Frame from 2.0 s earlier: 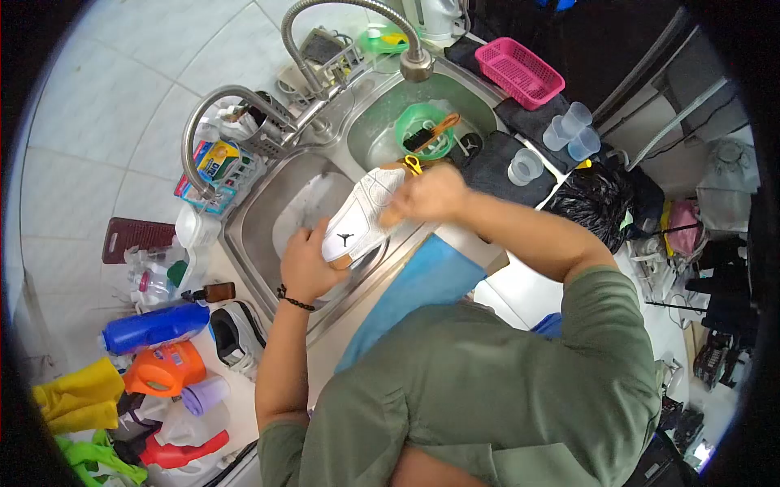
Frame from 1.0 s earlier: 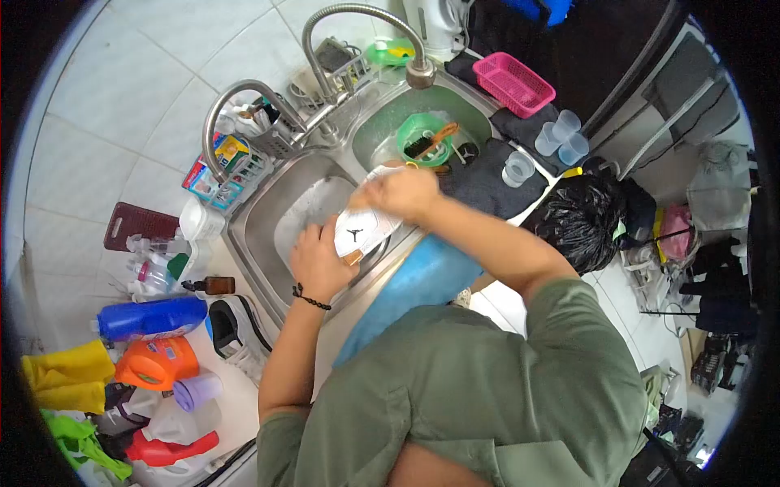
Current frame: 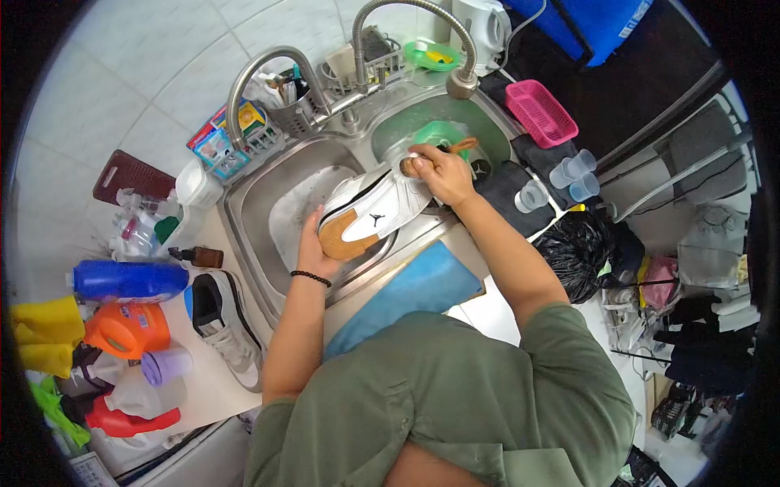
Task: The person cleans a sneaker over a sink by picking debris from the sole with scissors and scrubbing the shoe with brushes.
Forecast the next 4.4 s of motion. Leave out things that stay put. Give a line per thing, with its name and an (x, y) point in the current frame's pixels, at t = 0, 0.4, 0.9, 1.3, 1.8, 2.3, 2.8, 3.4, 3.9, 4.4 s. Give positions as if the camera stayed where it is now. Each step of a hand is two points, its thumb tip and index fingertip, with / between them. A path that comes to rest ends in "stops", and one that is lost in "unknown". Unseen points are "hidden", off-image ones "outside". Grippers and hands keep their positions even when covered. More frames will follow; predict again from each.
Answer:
white sneaker with black trim and tan sole: (370, 211) (359, 191) (362, 194) (356, 197) (355, 193) (360, 203) (371, 195) (380, 207) (380, 203) (380, 217)
wooden scrub brush with white bristles: (416, 164) (366, 235) (402, 192) (378, 223) (374, 212) (387, 176) (454, 149) (448, 143) (457, 129) (446, 133)
left hand: (335, 212)/(347, 209) (346, 224)/(308, 218) (360, 230)/(308, 219) (347, 234)/(302, 225) (335, 226)/(315, 229) (324, 228)/(346, 221) (367, 239)/(326, 212) (319, 214)/(349, 214) (326, 214)/(347, 212) (352, 226)/(333, 213)
right hand: (413, 160)/(413, 153) (395, 187)/(408, 189) (412, 182)/(428, 193) (382, 210)/(402, 210) (378, 201)/(387, 210) (382, 173)/(398, 185) (465, 139)/(452, 152) (430, 161)/(442, 163) (428, 154)/(429, 135) (461, 113)/(458, 130)

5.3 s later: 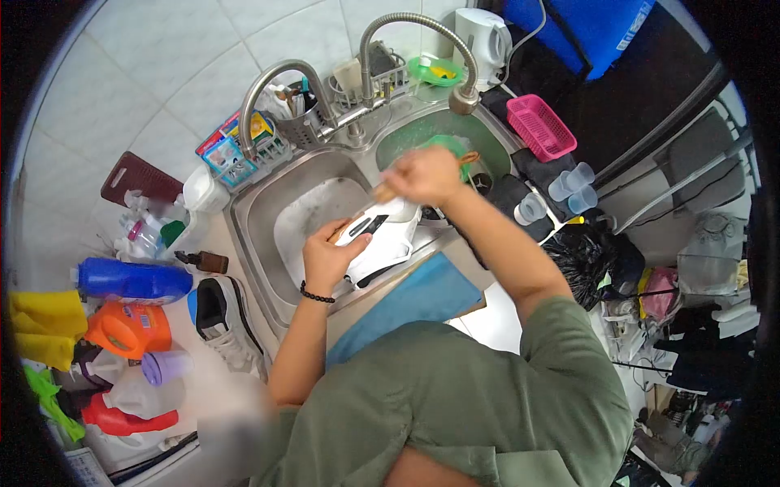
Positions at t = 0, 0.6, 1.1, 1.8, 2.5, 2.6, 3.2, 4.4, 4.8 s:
wooden scrub brush with white bristles: (391, 190) (411, 176) (411, 156) (374, 178) (385, 174) stops
small amber spray bottle: (206, 261) (206, 261) (206, 261) (206, 261) (204, 245) (218, 228) (347, 216) (330, 211) (241, 220)
left hand: (366, 237)/(351, 224) (370, 240)/(354, 227) (367, 237)/(355, 221) (297, 220)/(266, 210) (194, 233)/(189, 243) (206, 223)/(207, 219) (362, 229)/(357, 214) (391, 226)/(364, 195) (233, 185)/(234, 195)
right hand: (383, 177)/(404, 176) (402, 168)/(416, 169) (408, 144)/(421, 154) (364, 170)/(393, 174) (385, 155)/(396, 172) (386, 155)/(396, 171) (387, 154)/(396, 169) (384, 158)/(396, 173) (382, 158)/(396, 171)

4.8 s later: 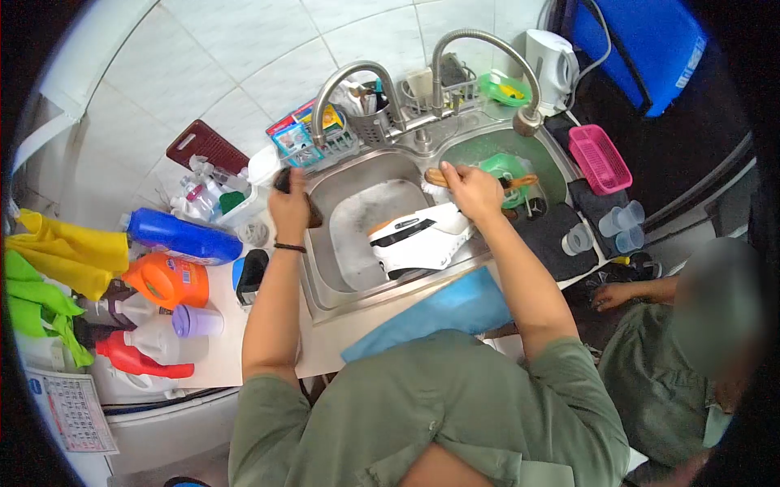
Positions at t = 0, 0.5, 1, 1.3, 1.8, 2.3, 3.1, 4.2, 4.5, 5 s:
white sneaker with black trim and tan sole: (420, 241) (420, 241) (432, 226) (439, 225) stops
wooden scrub brush with white bristles: (440, 180) (440, 180) (445, 166) (459, 168) (465, 176) (470, 179) (478, 182) (457, 174) stops
small amber spray bottle: (301, 201) (265, 221) stops
left hand: (299, 168)/(298, 177) (253, 195)/(223, 198) (410, 254)/(398, 202) (405, 239)/(404, 196) (406, 236)/(413, 195) (407, 235)/(413, 195) (404, 234)/(410, 194) (406, 230)/(416, 192) stops
right hand: (443, 166)/(456, 181) (443, 166)/(456, 182) (440, 154)/(452, 167) (444, 161)/(459, 165) (462, 166)/(476, 165) (457, 166)/(473, 169) (471, 164)/(484, 173) (447, 165)/(464, 169) (454, 156)/(472, 163) (455, 163)/(472, 166)

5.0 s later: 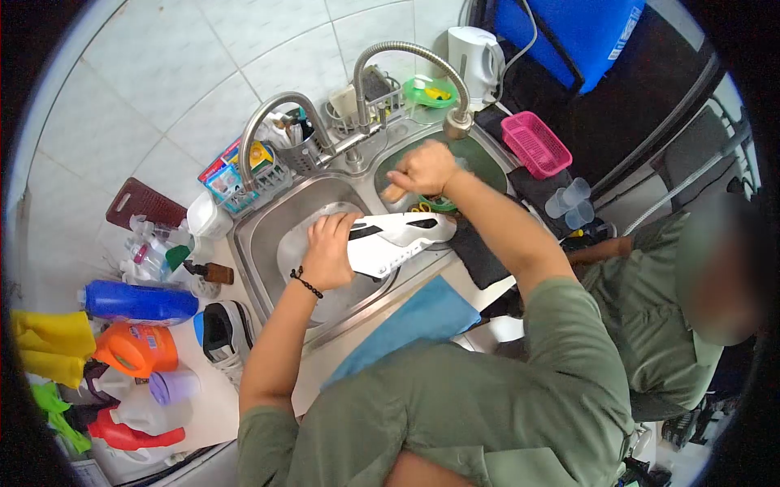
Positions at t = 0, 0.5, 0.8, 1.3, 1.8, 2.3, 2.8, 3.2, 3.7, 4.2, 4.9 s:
white sneaker with black trim and tan sole: (390, 241) (386, 243) (386, 240) (383, 240) (383, 242) (367, 238) (359, 262) (370, 247) (358, 251) (387, 242) (426, 271)
wooden scrub brush with white bristles: (396, 191) (407, 195) (421, 195) (420, 191) (430, 191) (434, 186) (443, 230) stops
left hand: (352, 255)/(357, 217) (352, 259)/(352, 220) (355, 260)/(351, 220) (360, 272)/(343, 224) (356, 274)/(341, 231) (336, 292)/(309, 246) (346, 304)/(302, 284) (376, 288)/(314, 259) (362, 292)/(304, 259) (391, 310)/(338, 249) (205, 256)/(191, 268)
right hand: (390, 180)/(407, 178) (403, 190)/(416, 193) (415, 181)/(425, 190) (424, 181)/(428, 191) (441, 182)/(439, 195) (444, 180)/(438, 191) (396, 212)/(400, 187) (377, 209)/(388, 169) (384, 198)/(386, 171) (407, 157)/(429, 156) (359, 238)/(381, 204)

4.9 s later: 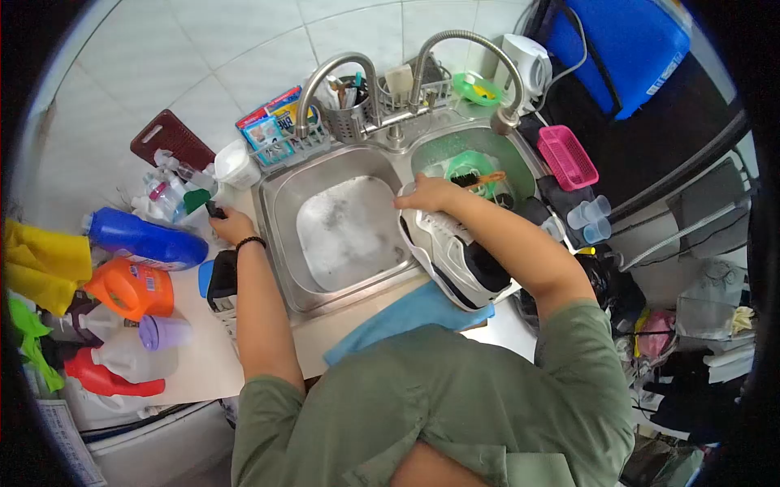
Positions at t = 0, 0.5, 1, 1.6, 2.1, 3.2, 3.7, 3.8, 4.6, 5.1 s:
white sneaker with black trim and tan sole: (451, 253) (442, 265) (442, 259) (415, 228) (414, 243) (402, 242) (402, 242) (402, 242) (397, 243) (369, 242)
small amber spray bottle: (222, 215) (355, 215) (428, 180) (512, 169) (472, 195) (468, 195) (471, 196) (472, 195) (462, 183) (222, 227)
left hand: (226, 203)/(209, 214) (362, 211)/(351, 197) (427, 241)/(420, 242) (419, 216)/(405, 167) (416, 240)/(417, 192) (420, 242)/(420, 195) (419, 241)/(419, 193) (419, 240)/(420, 194) (421, 239)/(416, 200) (435, 226)/(427, 196)
right hand: (393, 208)/(417, 183) (366, 214)/(366, 176) (453, 134)/(436, 130) (496, 137)/(491, 134) (459, 214)/(470, 203) (452, 217)/(465, 196) (458, 218)/(470, 197) (456, 216)/(466, 194) (445, 199)/(458, 183) (202, 231)/(204, 214)

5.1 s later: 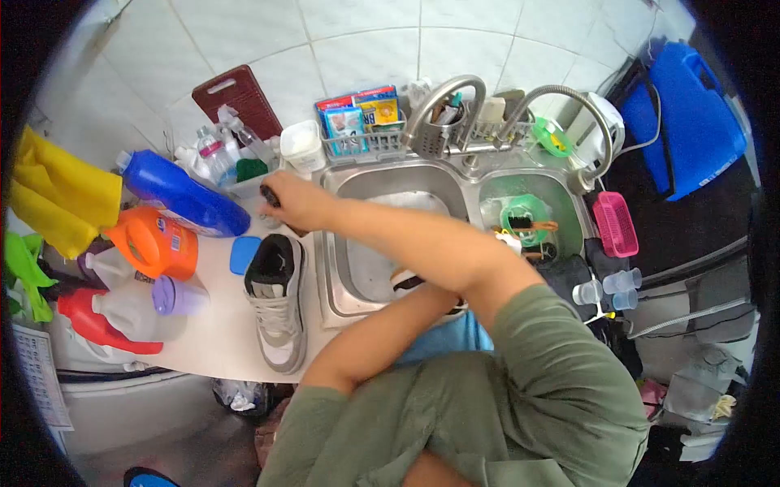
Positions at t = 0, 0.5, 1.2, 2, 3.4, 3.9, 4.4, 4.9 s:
white sneaker with black trim and tan sole: (445, 270) (452, 272) (474, 264) (463, 278) (463, 286) stops
wooden scrub brush with white bristles: hidden hidden (513, 257) (538, 228) (522, 240) (531, 245) (518, 241) (523, 246)
left hand: (496, 265)/(496, 235) (484, 267)/(490, 231) (499, 269)/(487, 239) (488, 272)/(475, 245) stops
right hand: (260, 209)/(265, 190) (401, 225)/(401, 221) (500, 259)/(505, 254) (516, 211)/(509, 218) (509, 227)/(497, 232) (515, 231)/(504, 239) (502, 228)/(497, 237) (505, 232)/(498, 239)

